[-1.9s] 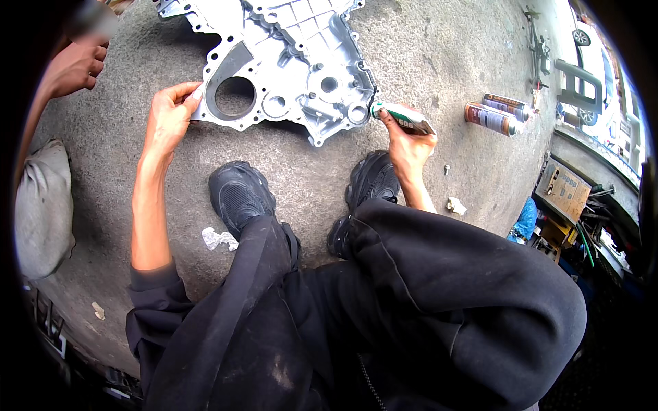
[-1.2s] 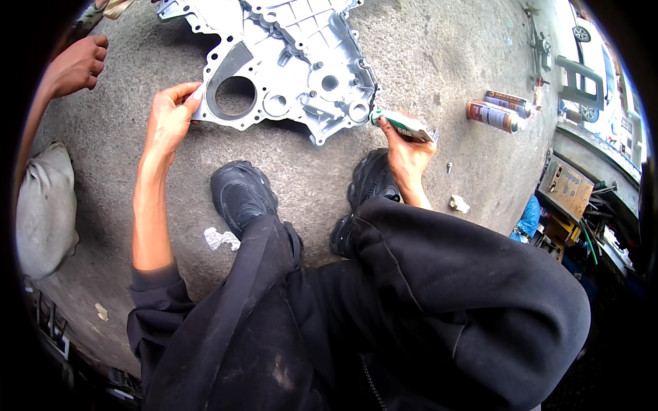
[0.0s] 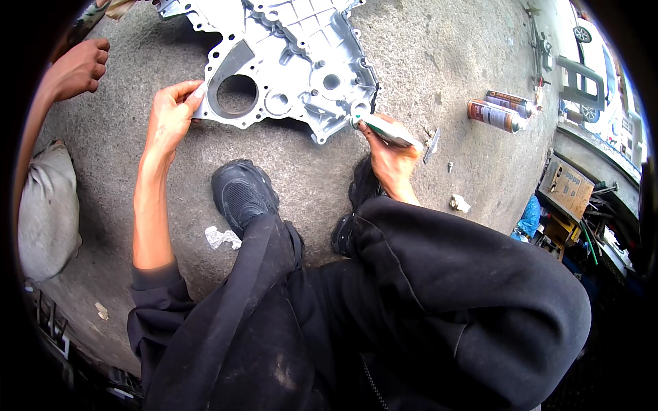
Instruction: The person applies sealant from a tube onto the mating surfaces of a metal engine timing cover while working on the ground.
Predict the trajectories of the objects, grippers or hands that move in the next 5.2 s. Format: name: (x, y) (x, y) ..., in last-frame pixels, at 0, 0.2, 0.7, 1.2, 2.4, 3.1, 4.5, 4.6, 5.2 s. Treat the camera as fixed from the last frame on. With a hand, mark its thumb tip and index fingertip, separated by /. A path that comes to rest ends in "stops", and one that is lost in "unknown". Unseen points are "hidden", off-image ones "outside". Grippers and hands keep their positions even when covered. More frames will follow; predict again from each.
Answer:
green and white sealant tube: (388, 130) (387, 129) (387, 135) (377, 137) (460, 116) (458, 75) (461, 105) (452, 96) (446, 85)
silver metal engine timing cover: (278, 41) (276, 42) (277, 41) (276, 42) (292, 42) (312, 42) stops
left hand: (202, 90)/(206, 85) (203, 90)/(205, 85) (202, 90)/(206, 85) (202, 91)/(206, 86) (260, 122)/(260, 119) (284, 126)/(284, 126) stops
right hand: (363, 127)/(371, 118) (362, 125)/(370, 117) (364, 131)/(371, 123) (355, 131)/(357, 125) (462, 113)/(455, 107) (445, 64)/(448, 70) (451, 90)/(453, 94) (439, 84)/(443, 89) (432, 74)/(434, 78)

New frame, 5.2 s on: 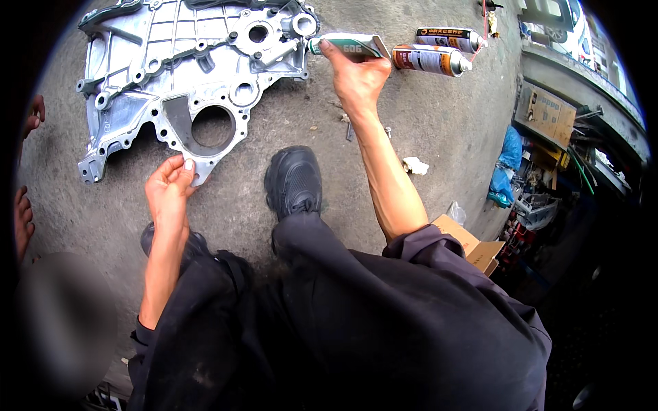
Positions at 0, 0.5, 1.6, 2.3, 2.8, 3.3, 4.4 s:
green and white sealant tube: (350, 46) (347, 56) (349, 72) (347, 80) (340, 77) (329, 73) (403, 94)
left hand: (190, 162)/(192, 158) (189, 162)/(193, 158) (192, 159)/(193, 154) (192, 159)/(192, 154) (193, 159)/(194, 153) (192, 159)/(194, 155) (263, 78)/(262, 74)
right hand: (326, 41)/(333, 43) (324, 53)/(330, 50) (323, 69)/(334, 63) (321, 76)/(333, 71) (313, 73)/(326, 68) (300, 73)/(313, 65) (404, 88)/(394, 81)

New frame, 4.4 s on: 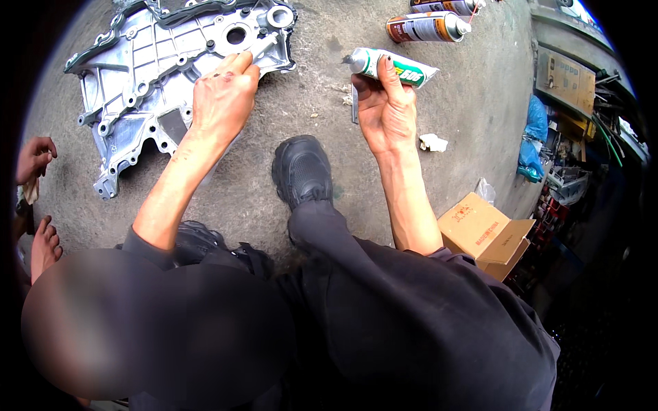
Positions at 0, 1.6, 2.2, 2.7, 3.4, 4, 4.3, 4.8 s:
green and white sealant tube: (392, 68) (315, 61) (303, 66) (296, 70) (287, 68) (288, 75) (289, 80) (284, 89)
silver metal engine timing cover: (177, 76) (172, 86) (172, 87) (171, 87) (171, 88) stops
left hand: (251, 77)/(250, 74) (211, 182)/(218, 195) stops
right hand: (389, 61)/(380, 56) (290, 64)/(300, 59) (273, 68)/(287, 61) (269, 75)/(283, 65) (261, 76)/(272, 66) (262, 82)/(273, 71) (262, 87)/(273, 75) (258, 96)/(268, 84)

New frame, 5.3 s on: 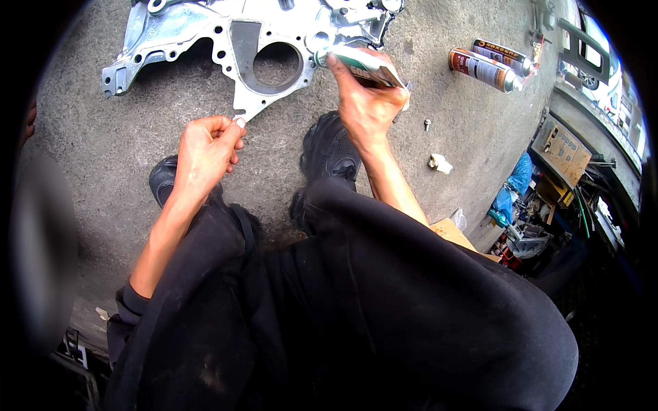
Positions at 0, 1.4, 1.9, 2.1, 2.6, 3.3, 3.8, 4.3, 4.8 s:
green and white sealant tube: (363, 65) (365, 32) (354, 40) (354, 47) (356, 58) (338, 103) (246, 141) (239, 119) (251, 104)
silver metal engine timing cover: (256, 7) (256, 6) (258, 8) (255, 12) (255, 13) outside stops
left hand: (243, 121)/(243, 139) (244, 121)/(243, 139) (244, 121)/(243, 138) (244, 121)/(243, 139) (243, 121)/(243, 138) (263, 124)/(279, 115) (238, 125)/(251, 119) (236, 126)/(242, 95) (227, 107)/(257, 52)
right hand: (334, 59)/(349, 52) (331, 25)/(347, 20) (322, 38)/(339, 31) (320, 48)/(337, 38) (325, 56)/(342, 45) (309, 104)/(317, 85) (282, 139)/(269, 104) (263, 164)/(263, 161) (328, 115)/(321, 142)

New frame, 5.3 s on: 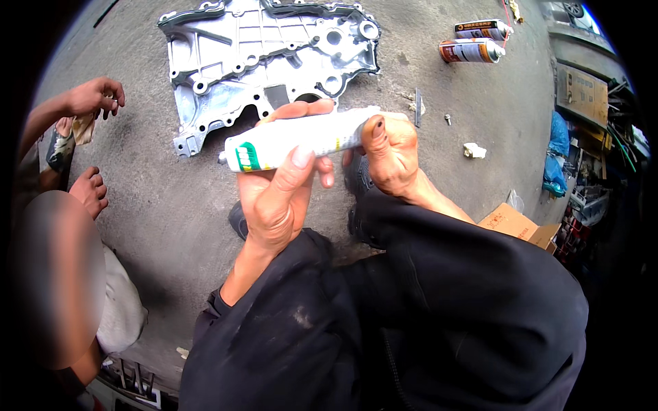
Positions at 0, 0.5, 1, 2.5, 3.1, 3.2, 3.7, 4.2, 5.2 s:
green and white sealant tube: (300, 140) (285, 135) (297, 123) (399, 65) (396, 56) (392, 61) (390, 66) (383, 64) (379, 72)
left hand: (306, 149)/(299, 104) (275, 156)/(256, 108) (266, 153)/(256, 97) (301, 141)/(307, 140) stops
right hand: (365, 117)/(348, 140) (339, 97)/(334, 129) (345, 80)/(337, 116) (437, 52)/(401, 48) (409, 58)/(392, 45) (394, 61)/(385, 45) (385, 61)/(379, 56) (357, 71)/(361, 59) (351, 78)/(361, 68)

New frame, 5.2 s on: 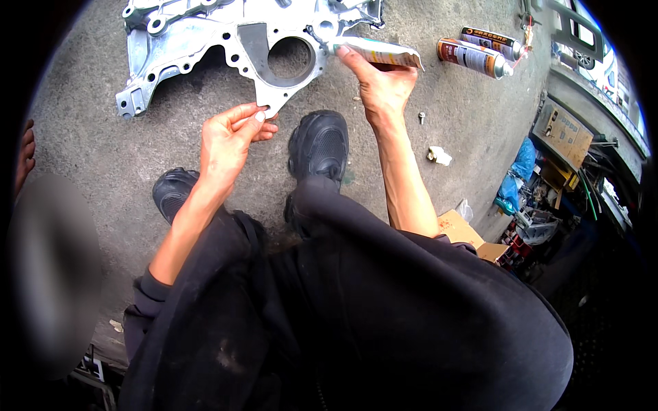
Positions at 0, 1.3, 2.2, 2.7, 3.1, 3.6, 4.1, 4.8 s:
green and white sealant tube: (375, 52) (372, 65) (365, 73) (371, 77) (369, 83) (361, 87) (353, 93) (335, 100)
left hand: (262, 113)/(268, 106) (263, 113)/(269, 107) (265, 113)/(270, 107) (265, 113)/(270, 107) (265, 112)/(271, 108) (265, 112)/(270, 107) (257, 122)/(269, 107) (258, 126)/(270, 108)
right hand: (340, 49)/(355, 41) (341, 63)/(350, 58) (332, 72)/(341, 61) (336, 76)/(352, 67) (338, 79)/(350, 71) (328, 85)/(337, 74) (322, 91)/(329, 79) (302, 99)/(312, 85)

